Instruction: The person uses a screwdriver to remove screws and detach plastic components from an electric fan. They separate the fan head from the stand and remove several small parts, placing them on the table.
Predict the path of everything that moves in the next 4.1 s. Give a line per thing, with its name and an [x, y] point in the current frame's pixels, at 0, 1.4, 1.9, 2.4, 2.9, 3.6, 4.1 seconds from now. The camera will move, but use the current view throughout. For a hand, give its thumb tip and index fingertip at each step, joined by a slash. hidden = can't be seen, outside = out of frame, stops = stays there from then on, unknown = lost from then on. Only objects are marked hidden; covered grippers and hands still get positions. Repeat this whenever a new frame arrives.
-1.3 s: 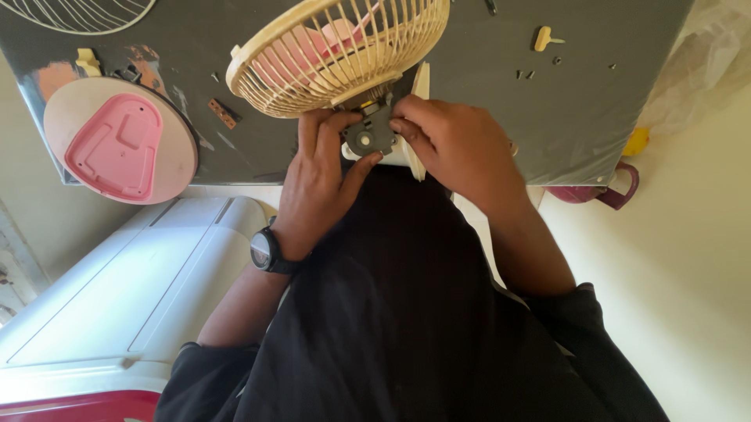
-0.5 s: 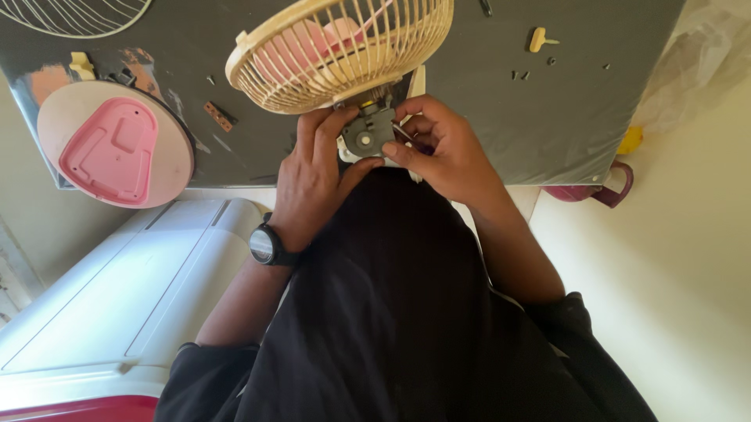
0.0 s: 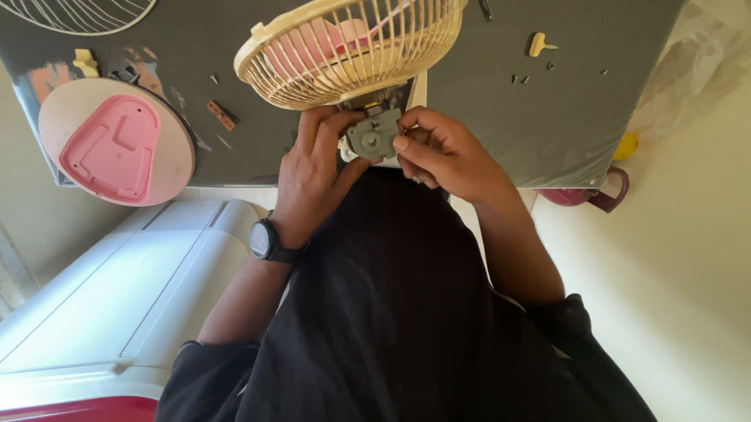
fan head with cream grille, pink blades and motor: [352, 53] [325, 31] [325, 34] [326, 36] [327, 34] stops
slim screwdriver: hidden [476, 120] [485, 94] [516, 28] [513, 86] [394, 123] [399, 121]
gray gearbox cover: [375, 135] [454, 46] [486, 19] outside outside stops
left hand: [373, 158]/[355, 114] [366, 142]/[340, 106] [366, 143]/[337, 104] [368, 143]/[339, 104] stops
right hand: [398, 142]/[392, 142] [466, 63]/[464, 59] [494, 38]/[493, 36] outside [528, 16]/[536, 17] [357, 136]/[348, 110] [366, 121]/[363, 104]

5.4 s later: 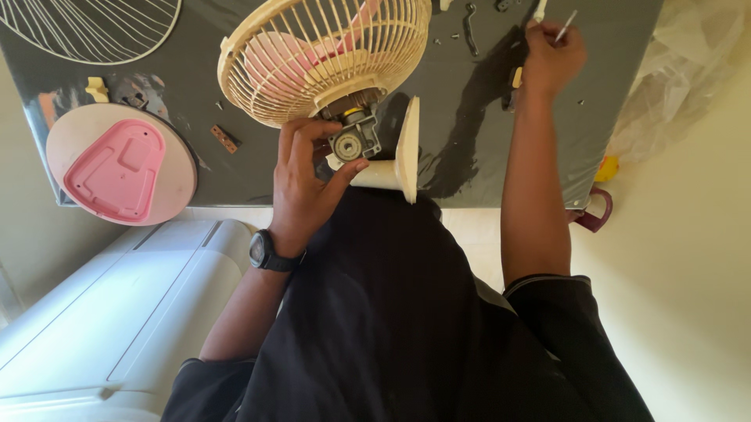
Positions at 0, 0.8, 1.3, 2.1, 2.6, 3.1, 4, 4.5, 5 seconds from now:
fan head with cream grille, pink blades and motor: [327, 61] [335, 63] [340, 61] [334, 60] [324, 58] [319, 51] [313, 51] [312, 62] [305, 72]
cream plastic fan stand: [397, 166] [397, 166] [397, 166] [397, 166] [397, 166] [397, 166] [397, 166] [413, 167] [432, 176]
slim screwdriver: [552, 47] [407, 149] [411, 118] [412, 124] [534, 101] [572, 35] [480, 115] [422, 165] [444, 174]
round cream gear: [347, 147] [347, 147] [348, 149] [346, 142] [510, 46] [558, 25] [563, 18] stops
cream cylindrical neck joint: [334, 162] [334, 162] [334, 162] [334, 162] [334, 162] [334, 162] [334, 162] [361, 153] [379, 169]
left hand: [365, 162]/[335, 126] [370, 165]/[339, 126] [369, 165]/[340, 130] [364, 162]/[336, 125] [362, 158]/[334, 124] [364, 149]/[342, 135] [361, 134]/[339, 128] [353, 131]/[344, 121] [348, 110]/[333, 108]
right hand: [533, 25]/[541, 29] [378, 152]/[372, 140] [377, 156]/[370, 147] [371, 144]/[356, 128] [520, 48]/[527, 44] [569, 24]/[571, 17] [446, 100]/[462, 75] [358, 170]/[384, 138] [376, 172]/[388, 147]

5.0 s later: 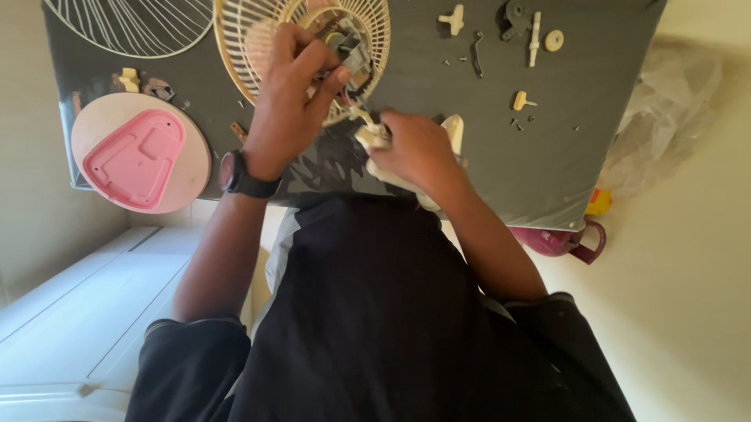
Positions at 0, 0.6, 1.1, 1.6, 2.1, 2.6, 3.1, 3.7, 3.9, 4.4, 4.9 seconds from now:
fan head with cream grille, pink blades and motor: [310, 45] [337, 65] [337, 57] [332, 50] stops
cream plastic fan stand: [425, 159] [424, 142] [420, 139] [418, 137] [423, 139] [426, 139] [429, 144] [420, 149] [413, 145] [397, 130] [397, 130]
slim screwdriver: [437, 158] [423, 173] [423, 162] [434, 165] [441, 186] [429, 181] [427, 182] [436, 188] [431, 186] [573, 315] [523, 329]
cream cylindrical neck joint: [373, 138] [393, 145] [388, 134] [380, 134] [376, 130] [375, 133] [379, 133] [358, 122] stops
left hand: [346, 71]/[332, 68] [327, 52]/[316, 61] [314, 43]/[308, 51] [310, 49]/[296, 37] [367, 144]/[376, 131] [378, 154]/[372, 144] [373, 152]/[376, 130] [346, 134]/[342, 118] [327, 104]/[323, 88] [323, 87]/[321, 76] [321, 96]/[319, 85]
right hand: [371, 153]/[384, 130] [395, 164]/[409, 138] [390, 158]/[403, 132] [403, 162]/[410, 139] [412, 201]/[415, 148] [402, 190]/[405, 151] [397, 189]/[409, 148] [387, 196]/[393, 156] [381, 190]/[387, 150] [437, 235]/[432, 184] [457, 231]/[454, 182]

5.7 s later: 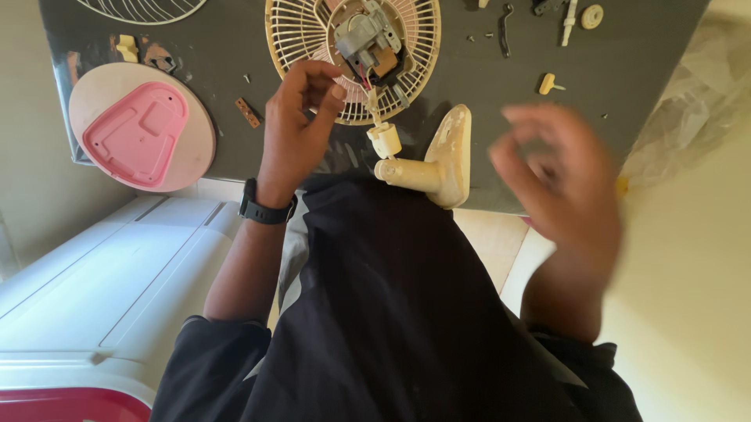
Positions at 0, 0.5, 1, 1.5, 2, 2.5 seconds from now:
cream plastic fan stand: [438, 166] [438, 166] [450, 152] [448, 146] [432, 155] [432, 155]
slim screwdriver: [522, 159] [508, 87] [500, 117] [493, 140] [469, 86] hidden
left hand: [341, 85]/[337, 72] [362, 58]/[335, 0] [361, 61]/[346, 26] [358, 70]/[349, 31] [352, 67]/[344, 42] [352, 65]/[342, 42]
right hand: [497, 160]/[510, 125] [486, 80]/[494, 79] [452, 109]/[464, 112] [469, 89]/[473, 96] [435, 70]/[447, 55] [381, 64]/[389, 47]

